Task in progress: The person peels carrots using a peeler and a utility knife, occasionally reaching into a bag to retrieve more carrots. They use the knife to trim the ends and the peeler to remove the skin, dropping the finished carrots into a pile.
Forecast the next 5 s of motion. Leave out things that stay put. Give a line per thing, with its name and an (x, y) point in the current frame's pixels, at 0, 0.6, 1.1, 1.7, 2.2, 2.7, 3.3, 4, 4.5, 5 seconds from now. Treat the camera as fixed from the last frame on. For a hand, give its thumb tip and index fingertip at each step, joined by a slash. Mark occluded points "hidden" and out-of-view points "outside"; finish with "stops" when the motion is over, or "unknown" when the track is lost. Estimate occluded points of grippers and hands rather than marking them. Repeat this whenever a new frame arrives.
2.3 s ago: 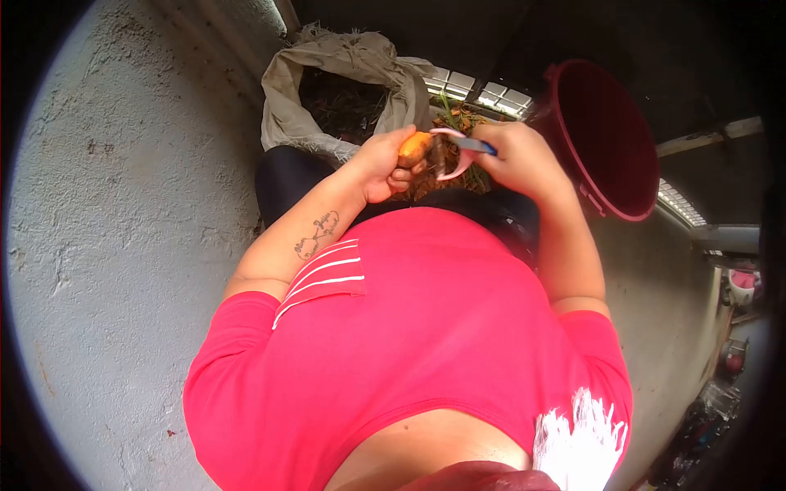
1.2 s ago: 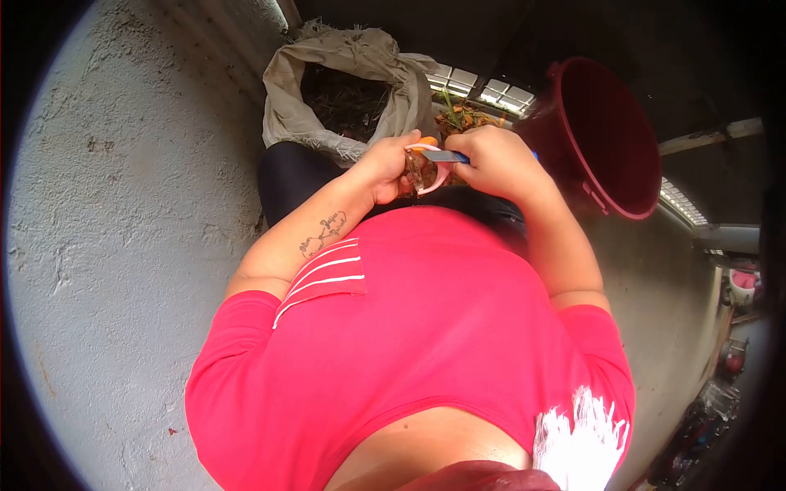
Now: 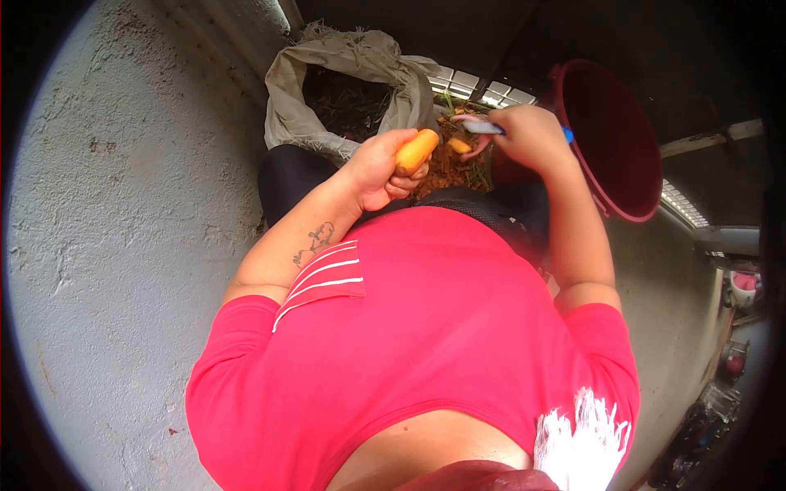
pink Y-shaped peeler: (483, 139) (442, 163) (473, 147) (487, 141) (444, 174) (495, 135) (477, 133) (442, 166) (444, 160) (496, 141)
blue-handled knife: (499, 129) (460, 150) (492, 139) (501, 134) (460, 161) (512, 129) (493, 125) (457, 153) (463, 148) (505, 131)
left hand: (411, 130)/(427, 157) (412, 127)/(433, 143) (413, 126)/(433, 144) (405, 126)/(424, 146) (418, 138)/(438, 156) (398, 112)/(423, 141) (405, 129)/(422, 161) (405, 132)/(422, 152) (407, 141)/(425, 154) (408, 135)/(427, 163)
right hand: (494, 133)/(497, 128) (453, 155)/(462, 151) (486, 145)/(490, 143) (497, 138)/(500, 135) (457, 165)/(463, 158) (503, 135)/(506, 134) (486, 131)/(491, 125) (455, 153)/(461, 144) (458, 154)/(463, 150) (499, 136)/(507, 131)

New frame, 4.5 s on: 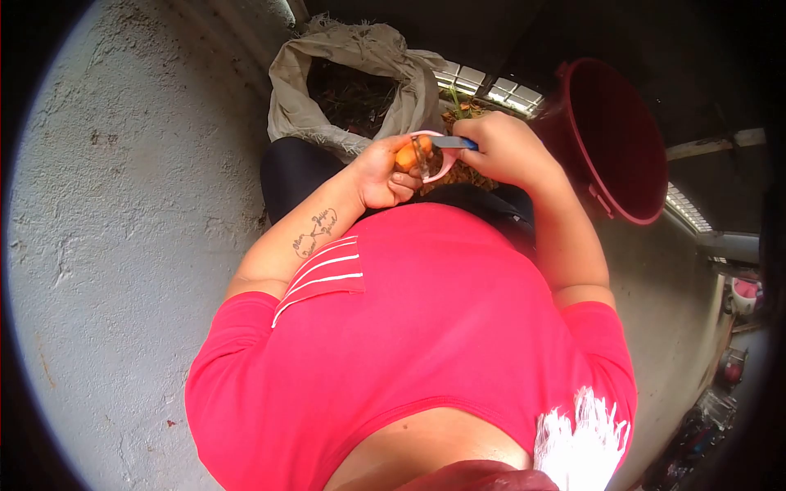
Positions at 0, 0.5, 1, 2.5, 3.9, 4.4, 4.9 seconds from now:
short stubby carrot: (413, 152) (411, 154) (421, 151) (419, 124) (434, 122) (426, 110) (424, 120)
pink Y-shaped peeler: (448, 156) (502, 137) (446, 163) (400, 98) (422, 103) (419, 138) (409, 118)
blue-handled knife: (468, 144) (512, 128) (461, 150) (444, 145) (475, 132) (461, 130) (447, 128)
left hand: (411, 135)/(429, 149) (412, 130)/(431, 158) (417, 143)/(440, 150) (414, 137)/(410, 110) (440, 131)/(432, 101) (425, 116)/(428, 109) (439, 142)/(415, 106)
right hand: (463, 150)/(468, 146) (505, 133)/(513, 128) (460, 155)/(463, 150) (442, 153)/(446, 115) (456, 131)/(444, 120) (458, 130)/(460, 107) (443, 140)/(437, 106)

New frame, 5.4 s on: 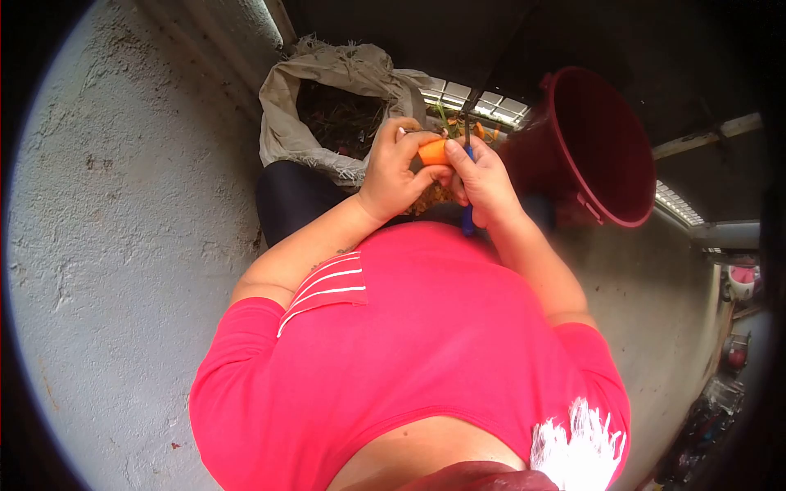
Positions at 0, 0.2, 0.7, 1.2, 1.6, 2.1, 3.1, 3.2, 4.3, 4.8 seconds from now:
short stubby carrot: (436, 152) (540, 115) hidden hidden hidden hidden hidden hidden hidden hidden
pink Y-shaped peeler: (415, 140) (407, 149) (456, 133) (478, 124) (466, 127) (462, 129) (486, 139) (487, 142) (472, 123) (480, 122)
blue-handled knife: (469, 152) (532, 158) (472, 148) (495, 141) (484, 141) (480, 143) (508, 157) (508, 160) (492, 133) (499, 135)
left hand: (449, 172)/(434, 133) (424, 152)/(415, 133) (429, 134)/(449, 115) (368, 172)/(364, 172) (356, 166)/(352, 162) (361, 176)/(354, 170) (355, 92)/(365, 80) (345, 89)/(351, 80) (404, 155)/(402, 156) (379, 118)/(372, 117)
right hand: (449, 141)/(445, 150) (551, 122)/(526, 120) (457, 148)/(457, 135) (479, 136)/(477, 128) (469, 138)/(467, 130) (465, 142)/(463, 135) (489, 153)/(483, 143) (490, 156)/(484, 145) (475, 132)/(471, 125) (483, 132)/(480, 125)

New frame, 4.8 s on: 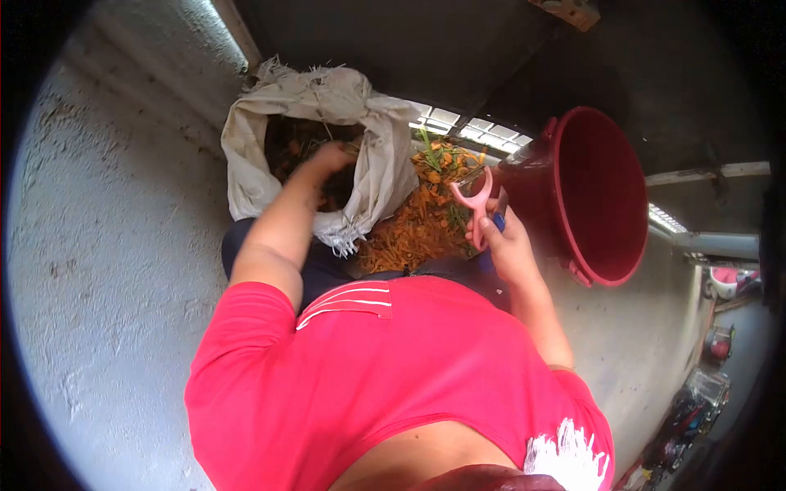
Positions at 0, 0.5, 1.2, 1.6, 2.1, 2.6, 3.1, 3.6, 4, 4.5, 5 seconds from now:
pink Y-shaped peeler: (478, 203) (479, 234) (531, 242) (499, 258) (466, 293) (443, 312) (485, 265) (468, 273) (446, 292) (479, 269) (457, 299)
blue-handled knife: (499, 220) (498, 249) (535, 265) (513, 281) (493, 299) (473, 303) (516, 256) (493, 265) (467, 280) (503, 262) (481, 287)
long carrot: (349, 150) (321, 144) (458, 265) (438, 290) (419, 268) (433, 283) (421, 301) (405, 253) (412, 280) (408, 265) (417, 302)
left hand: (358, 158)/(350, 154) (314, 143)/(329, 131) (353, 192)/(371, 184) (433, 254)/(460, 294) (411, 252)/(427, 278) (421, 268)/(439, 286) (417, 283)/(429, 300) (393, 241)/(419, 259) (397, 265)/(418, 291) (396, 250)/(428, 273) (405, 281)/(426, 312)
right hand: (481, 217)/(477, 204) (482, 246)/(468, 236) (524, 255)/(510, 237) (494, 274)/(480, 260) (470, 298)/(463, 296) (459, 310)/(455, 298) (498, 265)/(494, 257) (479, 275)/(477, 263) (462, 288)/(460, 275) (496, 272)/(486, 262) (474, 294)/(471, 281)

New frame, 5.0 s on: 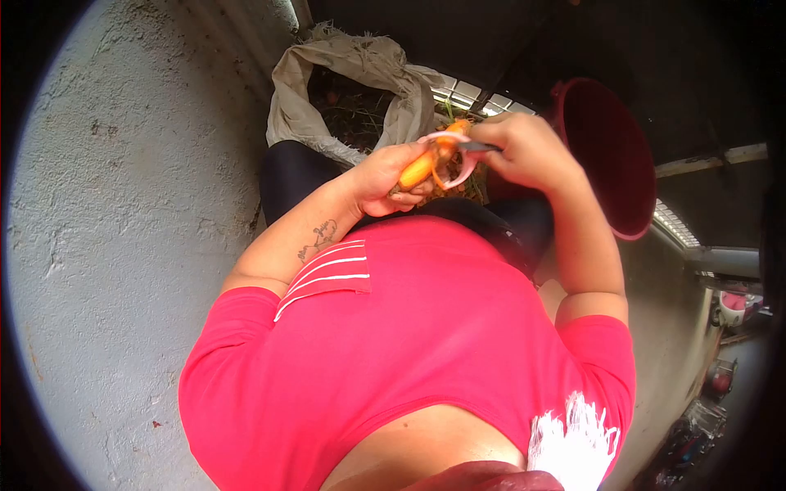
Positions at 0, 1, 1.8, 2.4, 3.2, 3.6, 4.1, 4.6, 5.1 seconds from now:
pink Y-shaped peeler: (468, 158) (472, 143) (458, 165) (486, 136) (498, 122) (443, 170) (494, 115) (467, 144) (479, 129)
blue-handled knife: (489, 147) (493, 133) (477, 152) (505, 126) (517, 119) (460, 155) (510, 113) (487, 132) (499, 121)
long carrot: (432, 156) (429, 153) (433, 146) (423, 140) (421, 136) (425, 141) (417, 132) (419, 151) (414, 137)
left hand: (423, 134)/(440, 168) (422, 127)/(440, 163) (423, 130)/(442, 156) (413, 117)/(437, 147) (407, 117)/(437, 141) (413, 125)/(433, 139) (407, 112)/(436, 135) (412, 130)/(434, 153) (405, 119)/(431, 142)
right hand: (483, 152)/(480, 143) (485, 138)/(476, 130) (468, 158)/(464, 148) (497, 134)/(493, 130) (503, 122)/(504, 122) (459, 160)/(458, 152) (501, 117)/(504, 114) (477, 138)/(477, 131) (486, 128)/(488, 125)

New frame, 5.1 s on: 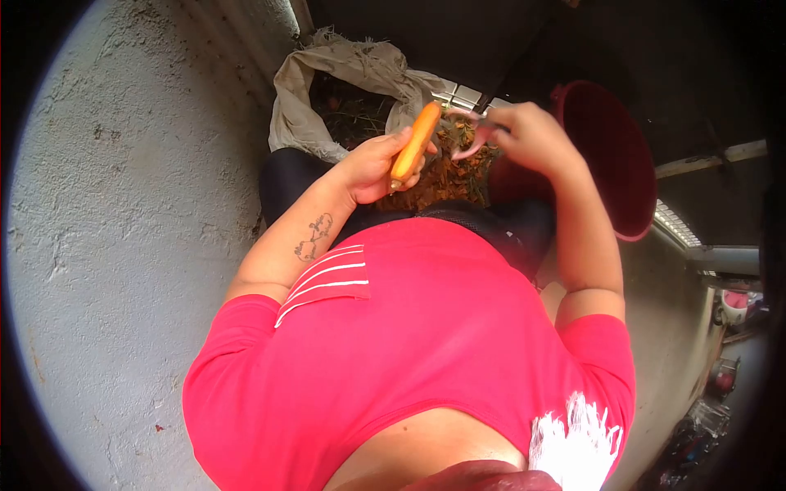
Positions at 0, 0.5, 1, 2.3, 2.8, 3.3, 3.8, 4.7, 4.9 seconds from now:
pink Y-shaped peeler: (480, 134) (470, 142) (437, 174) (463, 157) (442, 171) (501, 117) (442, 180) (428, 189) (445, 169)
blue-handled knife: (500, 125) (489, 133) (457, 161) (481, 146) (459, 157) (518, 112) (457, 165) (443, 174) (463, 154)
long carrot: (416, 142) (414, 157) (417, 148) (402, 149) (411, 160) (408, 156) (413, 168) (411, 163) (408, 170)
left hand: (408, 124)/(433, 147) (410, 134)/(433, 154) (411, 126)/(434, 144) (392, 127)/(417, 140) (402, 140)/(423, 149) (397, 134)/(424, 152) (404, 143)/(427, 163) (405, 137)/(426, 154) (403, 146)/(418, 159)
right hand: (487, 132)/(489, 129) (482, 137)/(477, 132) (451, 165)/(452, 157) (468, 152)/(482, 145) (454, 162)/(460, 153) (505, 115)/(509, 117) (451, 171)/(458, 162) (437, 181)/(447, 171) (452, 159)/(460, 152)

